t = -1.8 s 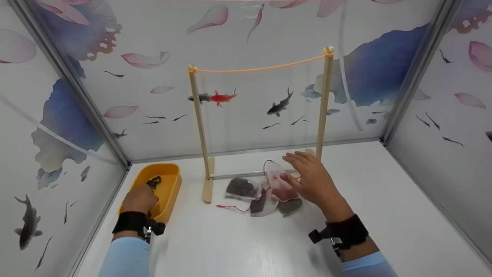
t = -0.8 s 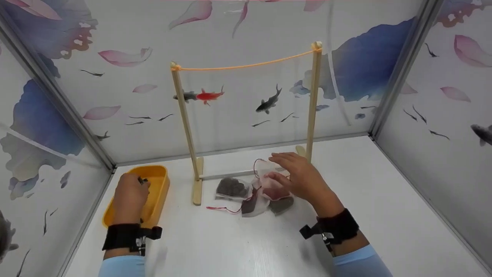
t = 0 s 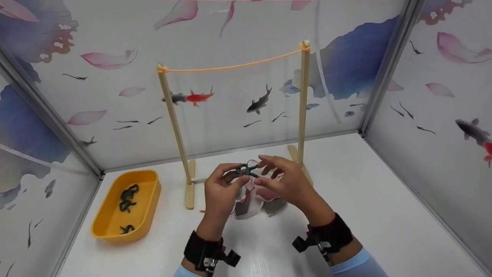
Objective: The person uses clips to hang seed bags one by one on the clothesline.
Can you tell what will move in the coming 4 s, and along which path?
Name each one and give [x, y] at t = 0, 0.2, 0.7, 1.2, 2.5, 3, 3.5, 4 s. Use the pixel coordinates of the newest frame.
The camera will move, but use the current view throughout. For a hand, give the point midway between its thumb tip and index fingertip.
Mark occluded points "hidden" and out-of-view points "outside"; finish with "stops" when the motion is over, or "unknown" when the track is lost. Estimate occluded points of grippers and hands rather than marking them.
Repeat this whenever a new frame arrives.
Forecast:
mesh bag of large brown seeds: hidden hidden hidden [224, 188] [192, 124] [197, 106] [202, 112] [209, 124]
dark green clip: [246, 170] [248, 171] [259, 165] [263, 164] [224, 77] [206, 72] [202, 80] [205, 91]
left hand: [249, 170] [250, 173] [247, 181] [245, 201] [191, 103] [190, 82] [195, 86] [200, 102]
right hand: [260, 169] [258, 172] [269, 167] [273, 166] [232, 77] [209, 66] [205, 78] [210, 90]

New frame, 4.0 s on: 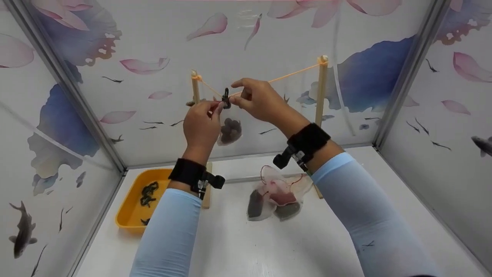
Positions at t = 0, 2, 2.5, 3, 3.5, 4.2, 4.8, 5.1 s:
dark green clip: hidden hidden hidden [158, 189] [182, 169] [241, 179] [258, 181] [265, 185]
right hand: [235, 97] [323, 190] [323, 189] [323, 189] [323, 189] [323, 188] [270, 179] [272, 184]

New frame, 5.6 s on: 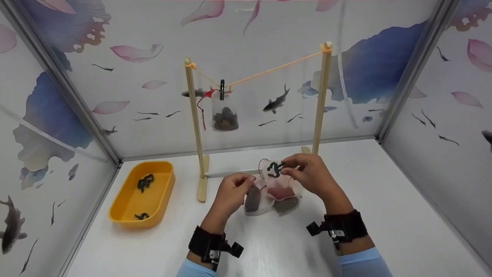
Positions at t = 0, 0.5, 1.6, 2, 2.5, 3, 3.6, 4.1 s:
mesh bag of red seeds: [279, 188] [278, 186] [255, 129] [252, 114] [254, 110] [257, 113] [254, 119] [253, 119]
dark green clip: [275, 169] [287, 163] [281, 122] [257, 73] [253, 78] [250, 84] [252, 88] [252, 88]
left hand: [259, 180] [264, 169] [251, 121] [248, 106] [249, 101] [250, 103] [246, 114] [235, 151]
right hand: [284, 169] [296, 162] [292, 121] [267, 68] [258, 71] [256, 81] [268, 91] [301, 134]

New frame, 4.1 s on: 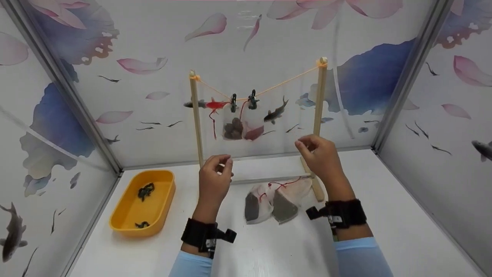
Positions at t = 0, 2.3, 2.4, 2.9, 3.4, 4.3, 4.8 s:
dark green clip: [142, 225] hidden hidden hidden [189, 168] [249, 174] [257, 178]
right hand: [299, 144] [322, 191] [322, 191] [322, 191] [323, 191] [304, 172] [267, 182]

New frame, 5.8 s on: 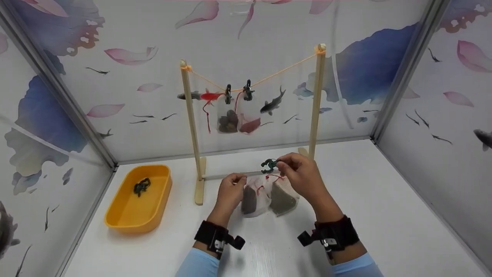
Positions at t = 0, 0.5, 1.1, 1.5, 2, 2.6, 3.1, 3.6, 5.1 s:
mesh bag of fine black seeds: [254, 199] [255, 200] [248, 192] [232, 168] [210, 143] [204, 112] [208, 112] [208, 116] [212, 123]
dark green clip: [270, 165] [271, 168] [275, 166] [275, 166] [267, 137] [232, 71] [218, 85] [218, 86] [218, 91]
left hand: [251, 177] [255, 183] [249, 173] [232, 155] [209, 126] [203, 92] [206, 92] [209, 96] [206, 158]
right hand: [280, 165] [281, 167] [285, 164] [284, 164] [277, 135] [242, 70] [224, 79] [223, 83] [318, 173]

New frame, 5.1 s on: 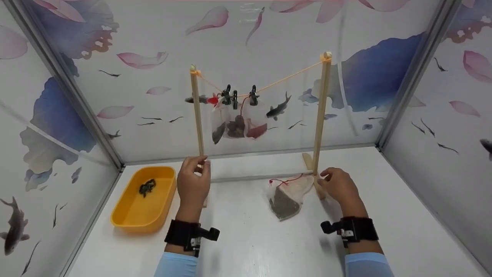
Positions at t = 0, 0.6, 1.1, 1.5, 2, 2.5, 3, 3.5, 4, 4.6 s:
dark green clip: [145, 189] hidden hidden hidden [155, 178] [200, 168] [246, 169] [263, 173] [273, 164] [288, 161]
left hand: [212, 160] [154, 196] unknown
right hand: [322, 179] [322, 188] [322, 189] [322, 189] [321, 190] [322, 189] [289, 169] [270, 181] [281, 172] [296, 169]

